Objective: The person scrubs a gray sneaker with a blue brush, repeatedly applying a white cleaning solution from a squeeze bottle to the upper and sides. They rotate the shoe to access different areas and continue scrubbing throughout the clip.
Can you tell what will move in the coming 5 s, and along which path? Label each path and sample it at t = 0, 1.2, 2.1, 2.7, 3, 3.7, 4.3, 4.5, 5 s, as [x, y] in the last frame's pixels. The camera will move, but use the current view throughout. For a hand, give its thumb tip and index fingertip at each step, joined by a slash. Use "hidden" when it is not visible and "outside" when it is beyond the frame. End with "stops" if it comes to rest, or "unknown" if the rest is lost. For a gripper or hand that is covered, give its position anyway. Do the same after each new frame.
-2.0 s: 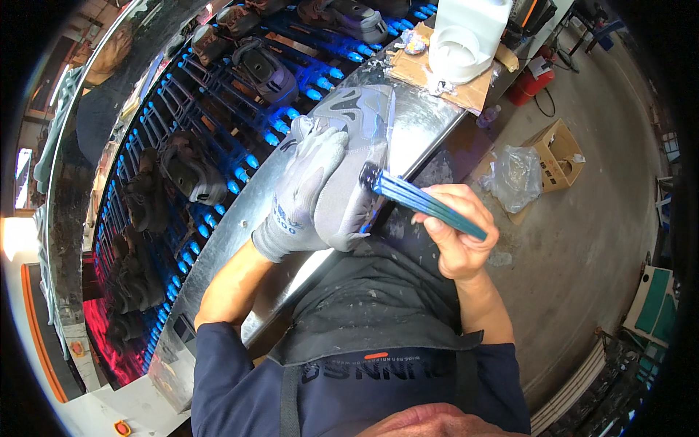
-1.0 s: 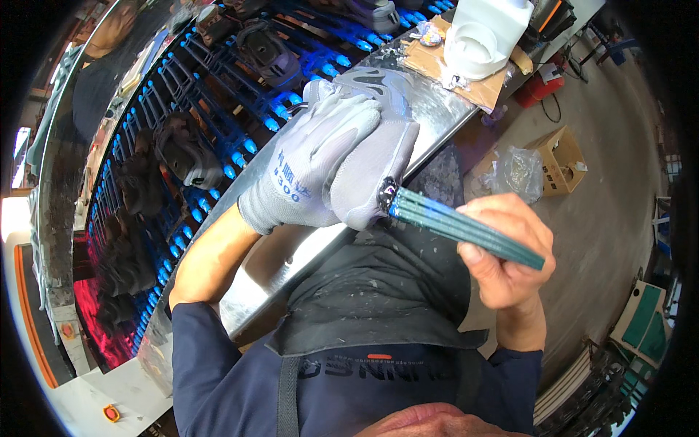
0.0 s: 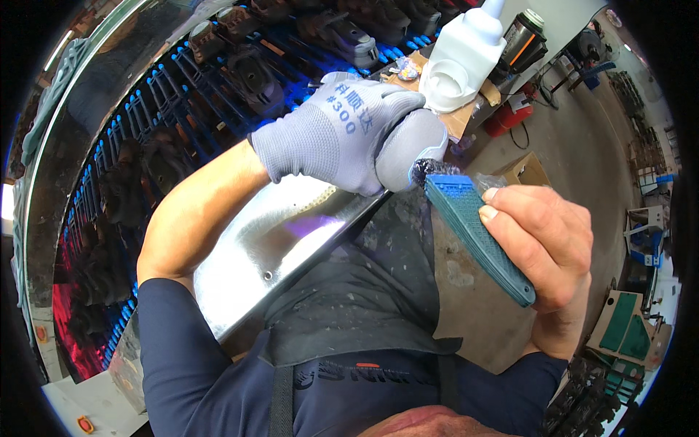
gray sneaker: [406, 147] [323, 125] [329, 156] [330, 172] [328, 173] [328, 175] [331, 171] [329, 167] [333, 162]
blue brush: [472, 229] [500, 135] [473, 84] [453, 115] [441, 141] [441, 140] [419, 166] [439, 146] [422, 151]
left hand: [383, 173]/[420, 109] [256, 148]/[306, 104] [298, 158]/[315, 137] [286, 180]/[308, 144] [279, 182]/[303, 147] [280, 183]/[307, 145] [294, 165]/[318, 139] [298, 157]/[322, 136] [307, 155]/[327, 131]
right hand: [485, 239]/[490, 210] [505, 139]/[499, 133] [474, 80]/[476, 87] [470, 117]/[460, 115] [454, 144]/[443, 134] [447, 149]/[446, 138] [418, 175]/[425, 157] [441, 157]/[443, 147] [420, 162]/[426, 146]

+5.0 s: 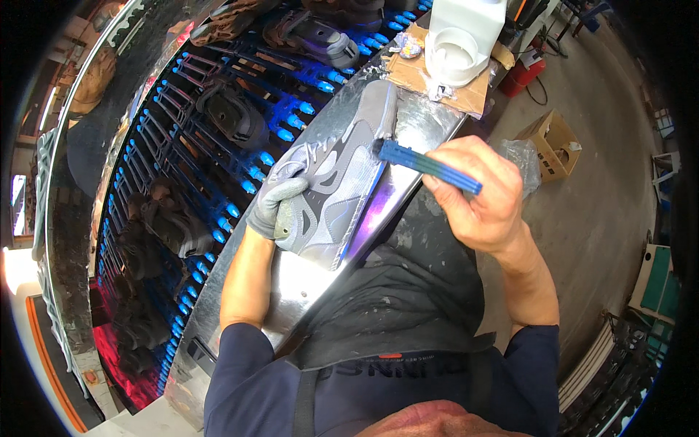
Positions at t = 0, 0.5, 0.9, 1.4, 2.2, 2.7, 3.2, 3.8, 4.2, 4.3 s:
gray sneaker: [336, 180] [337, 179] [339, 176] [346, 172] [338, 158] [345, 155] [344, 153] [344, 136] stops
blue brush: [428, 166] [419, 188] [401, 215] [410, 216] [431, 193] [442, 203] [445, 215] [466, 174] [466, 192] [481, 157]
left hand: [304, 183]/[324, 143] [307, 185]/[327, 143] [309, 178]/[328, 138] [323, 172]/[343, 132] [294, 135]/[335, 108] [301, 135]/[321, 104] [302, 130]/[316, 101] [297, 114]/[315, 87] [292, 105]/[310, 85] [292, 103]/[312, 84]
right hand: [429, 179]/[433, 161] [427, 197]/[426, 178] [420, 229]/[408, 201] [434, 217]/[416, 198] [441, 204]/[440, 185] [444, 210]/[444, 190] [457, 224]/[449, 198] [476, 183]/[470, 161] [473, 205]/[474, 180] [486, 176]/[484, 156]

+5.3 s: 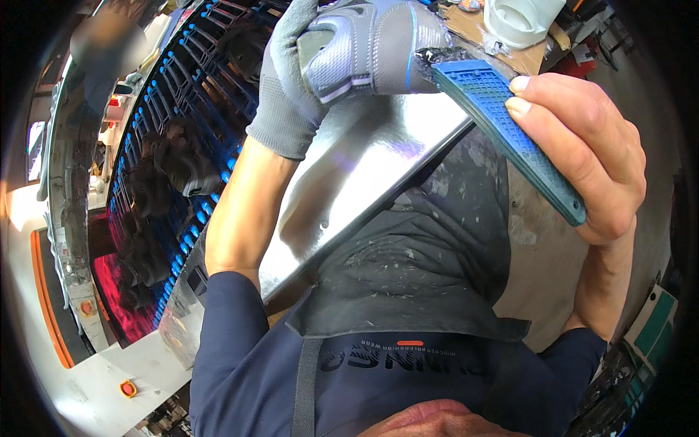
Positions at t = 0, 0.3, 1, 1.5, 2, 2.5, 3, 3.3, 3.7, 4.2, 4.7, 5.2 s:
gray sneaker: [371, 46] [366, 34] [362, 44] [364, 99] [378, 46] [372, 7] outside outside [283, 141] hidden hidden hidden
blue brush: [505, 129] [490, 119] [546, 84] [450, 82] [563, 109] [508, 77] [499, 85] [487, 92] [482, 57] [464, 64] [473, 64] [484, 57]
gray sneaker: [245, 52] [245, 52] [245, 52] [245, 52] [245, 52] [245, 52] [245, 52] [245, 52] [245, 52] [269, 27] [294, 6] outside
left hand: outside [311, 24]/[367, 26] [280, 32]/[326, 18] [314, 83]/[371, 71] [290, 30]/[335, 21] outside outside outside [210, 144]/[229, 107] [182, 95]/[176, 86] [184, 85]/[172, 76] outside
right hand: [523, 145]/[519, 101] [516, 126]/[505, 100] [555, 105]/[546, 82] [454, 100]/[463, 77] [566, 149]/[584, 103] [521, 100]/[524, 49] [514, 103]/[507, 64] [512, 104]/[501, 75] [500, 60]/[485, 59] [478, 64]/[469, 66] [488, 66]/[481, 68] [494, 61]/[487, 67]

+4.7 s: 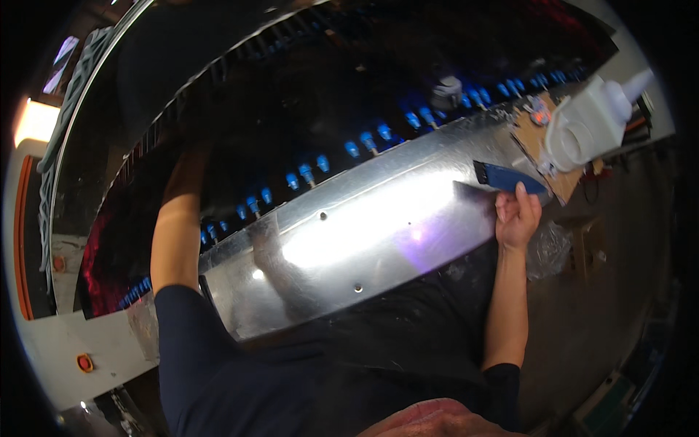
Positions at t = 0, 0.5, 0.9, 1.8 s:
blue brush: [509, 179] [522, 177] [524, 176] [569, 198]
gray sneaker: [370, 56] [398, 44] [401, 125] [420, 167]
left hand: [232, 89]/[222, 73] [400, 57]/[393, 50] [387, 105]/[393, 91] [444, 206]/[455, 132]
right hand: [521, 185]/[514, 185] [528, 184]/[520, 187] [532, 180]/[522, 182] [575, 207]/[569, 202]

